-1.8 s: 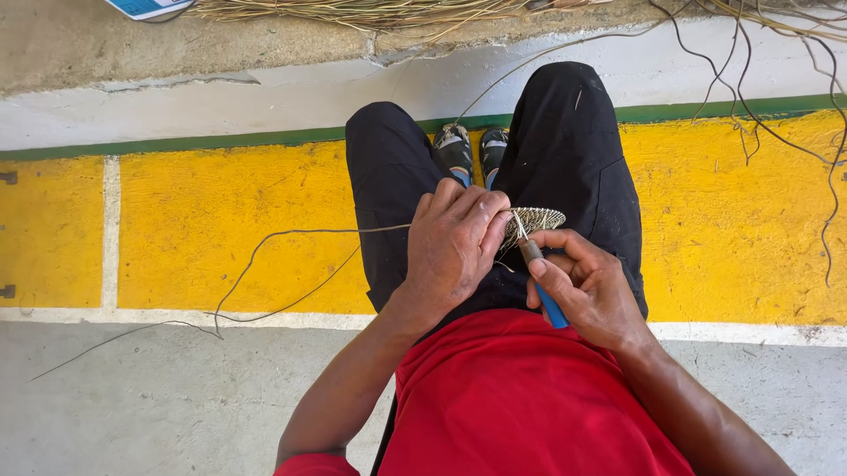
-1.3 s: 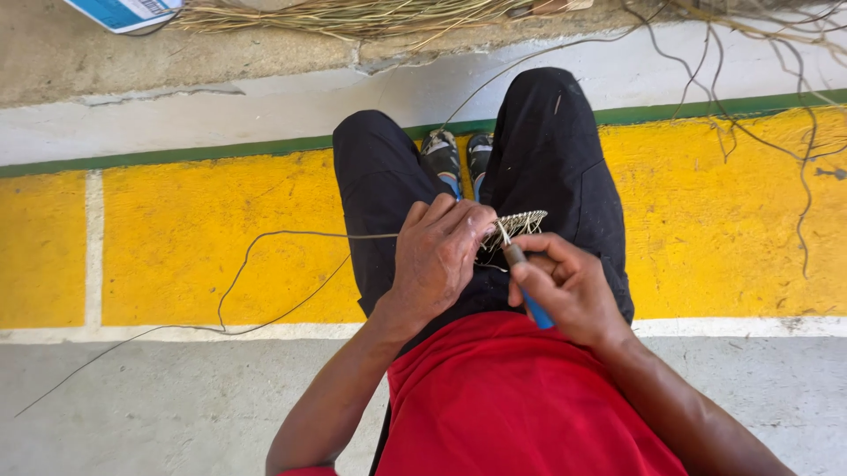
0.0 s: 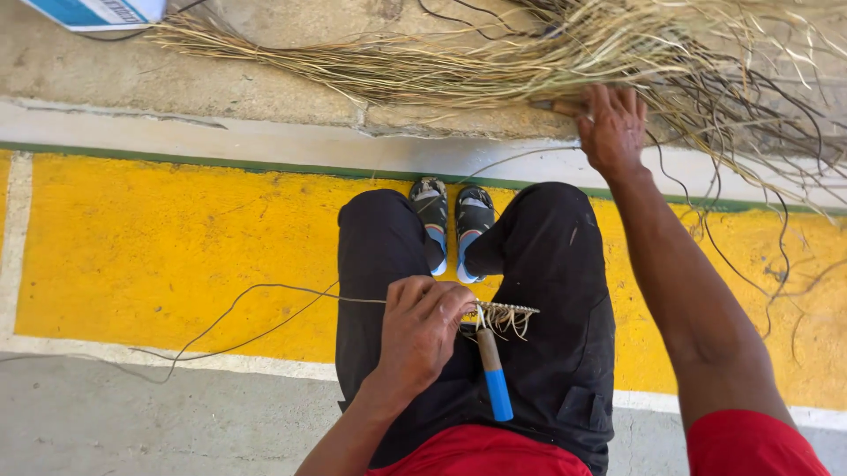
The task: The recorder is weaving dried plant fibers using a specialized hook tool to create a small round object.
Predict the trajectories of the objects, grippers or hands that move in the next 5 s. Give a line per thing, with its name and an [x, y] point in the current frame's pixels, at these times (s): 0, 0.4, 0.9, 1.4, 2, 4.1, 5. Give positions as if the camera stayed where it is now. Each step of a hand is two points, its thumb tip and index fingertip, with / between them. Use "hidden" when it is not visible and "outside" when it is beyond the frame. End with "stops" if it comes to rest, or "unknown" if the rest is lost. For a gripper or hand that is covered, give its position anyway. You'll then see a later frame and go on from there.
wooden-handled knife: [566, 106] [619, 133] [538, 128] [519, 98] [547, 200] [681, 333] [608, 227]
pale fiber strand: hidden [761, 123] [703, 126] [674, 133] [488, 173] [537, 255] [561, 329]
left hand: [472, 309]/[469, 294] [475, 311]/[472, 298] [472, 315]/[465, 296] [429, 285]/[425, 270] [452, 155]/[460, 153] [342, 122]/[358, 119] [534, 211]/[540, 200]
right hand: [577, 117]/[590, 92] [644, 147]/[631, 114] [529, 138]/[549, 145] [503, 111]/[508, 109] [523, 197]/[525, 186] [748, 246]/[746, 251] [543, 217]/[534, 223]

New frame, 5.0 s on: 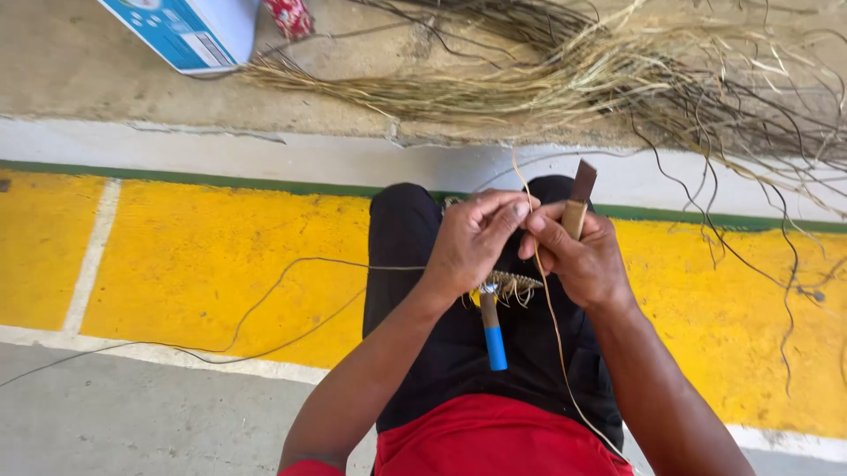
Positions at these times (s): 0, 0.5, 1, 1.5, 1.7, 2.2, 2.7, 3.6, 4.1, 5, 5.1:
wooden-handled knife: [577, 205] [567, 250] [611, 233] [572, 224] [561, 232] [564, 274] [557, 281] [553, 258] [556, 256] [602, 270] [569, 275]
pale fiber strand: [552, 317] [549, 308] [537, 332] [527, 372] [526, 374] [532, 390] [532, 392] [537, 389] [538, 387] [544, 393] [541, 400]
left hand: [524, 208]/[531, 204] [488, 162]/[494, 163] [506, 208]/[516, 216] [529, 234]/[533, 233] [538, 258]/[543, 259] [546, 289]/[548, 302] [540, 292]/[544, 308] [534, 281]/[527, 279] [531, 285]/[527, 283] [503, 263]/[497, 263] [518, 271]/[516, 274]
right hand: [535, 221]/[527, 227] [535, 270]/[528, 275] [638, 223]/[589, 218] [573, 235]/[559, 215] [566, 249]/[555, 232] [569, 289]/[562, 269] [565, 300]/[565, 278] [555, 278]/[551, 261] [559, 278]/[553, 260] [597, 265]/[583, 246] [561, 277]/[549, 243]

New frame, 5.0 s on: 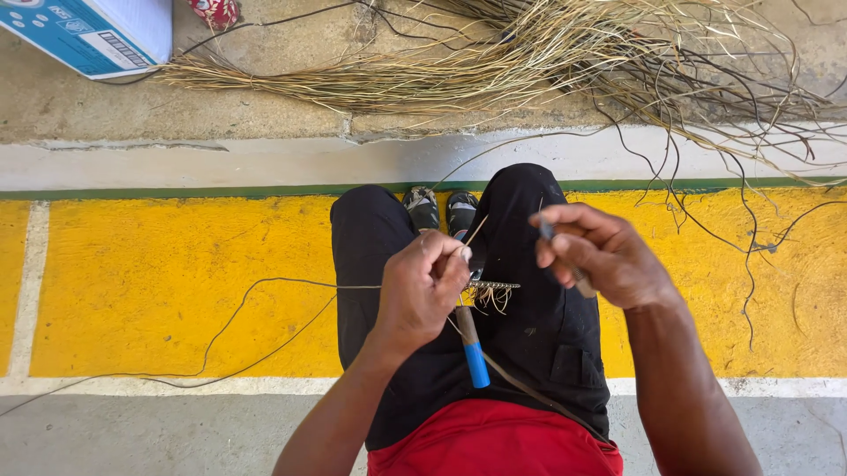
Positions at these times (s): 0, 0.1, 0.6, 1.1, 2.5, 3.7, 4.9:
round woven fiber disc: [482, 287] [482, 287] [482, 287] [482, 287] [499, 312] [482, 304] [489, 325]
blue-handled hook tool: [472, 345] [472, 345] [472, 345] [472, 345] [536, 369] [524, 366] [524, 366]
wooden-handled knife: [561, 251] [528, 260] [550, 149] [452, 101] hidden [472, 94] [472, 94]
pale fiber strand: [516, 381] [514, 387] [485, 386] [443, 351] [538, 250] [545, 241] [416, 288]
left hand: [461, 251]/[455, 251] [478, 257]/[476, 259] [438, 257]/[440, 264] [430, 249]/[430, 250] [498, 320]/[503, 308] [485, 291]/[483, 282] [486, 328]/[477, 322]
right hand: [558, 237]/[543, 219] [524, 254]/[508, 219] [549, 129]/[552, 125] [457, 109]/[458, 98] [540, 329]/[529, 329] [504, 305]/[508, 307] [510, 299]/[502, 296]

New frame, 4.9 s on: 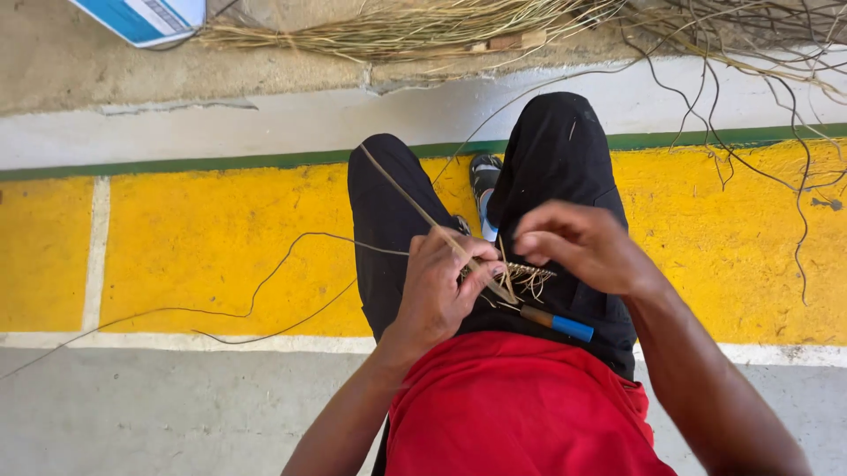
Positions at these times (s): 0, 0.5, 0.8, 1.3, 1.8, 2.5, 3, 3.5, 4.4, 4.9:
round woven fiber disc: [510, 271] [514, 257] [511, 257] [518, 258] [512, 259] [508, 252] [511, 255] [505, 273] [485, 267] [473, 271]
pale fiber strand: [434, 225] [529, 322] [509, 258] [527, 214] [546, 169] [678, 202] [672, 225] [655, 250] [570, 288] [581, 297]
left hand: [503, 265]/[494, 258] [503, 243]/[497, 238] [503, 244]/[499, 239] [508, 244]/[505, 237] [501, 243]/[505, 232] [511, 237]/[512, 215] [508, 237]/[514, 214] [501, 260]/[513, 227] [480, 283]/[480, 269] [484, 295]/[487, 284]
right hand: [530, 242]/[522, 239] [531, 122]/[531, 121] outside/[594, 6] unknown

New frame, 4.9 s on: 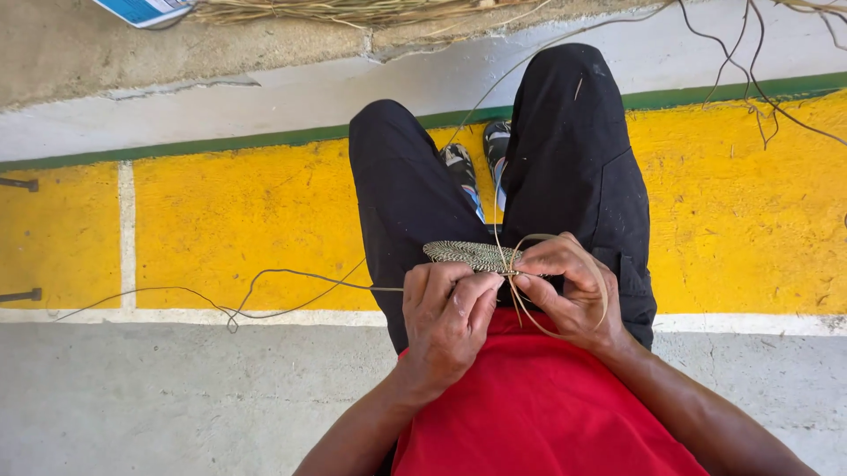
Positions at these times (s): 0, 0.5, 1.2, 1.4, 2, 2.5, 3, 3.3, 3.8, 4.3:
round woven fiber disc: [484, 258] [518, 265] [528, 253] [522, 253] [515, 241] [518, 236] [514, 237] [511, 241] [505, 246] [504, 260]
pale fiber strand: [598, 284] [607, 271] [591, 279] [584, 282] [569, 289] [574, 182] [619, 160] [604, 174] [591, 242] [527, 350]
left hand: [495, 283]/[497, 273] [496, 268]/[502, 258] [511, 253]/[516, 241] [506, 235]/[513, 221] [496, 226]/[516, 206] [503, 212]/[522, 198] [499, 213]/[516, 194] [502, 214]/[517, 195] [500, 223]/[513, 200] [488, 246]/[509, 227]
right hand: [517, 281]/[522, 269] [524, 231]/[510, 223] unknown

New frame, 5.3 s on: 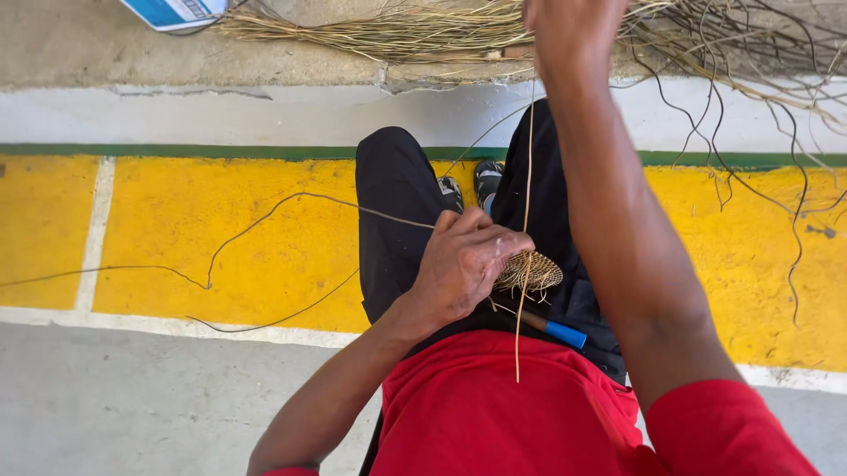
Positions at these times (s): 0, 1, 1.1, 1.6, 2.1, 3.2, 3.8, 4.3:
round woven fiber disc: [523, 270] [497, 275] [495, 274] [505, 280] [494, 273] [521, 254] [524, 250] [527, 250]
pale fiber strand: [529, 172] [546, 170] [565, 171] [546, 158] [537, 165] [556, 148] [560, 198] [579, 172]
left hand: [508, 256]/[530, 242] [486, 301]/[477, 287] [479, 303]/[469, 290] [495, 280]/[484, 275] [513, 297]/[480, 282] [517, 242]/[519, 230] [516, 218]/[521, 219] [511, 227]/[548, 213]
right hand: outside [520, 307]/[521, 288] [520, 310]/[521, 292] [530, 314]/[527, 301] [531, 305]/[531, 294] [544, 256]/[546, 242] [609, 158]/[611, 168] [606, 244]/[635, 223]

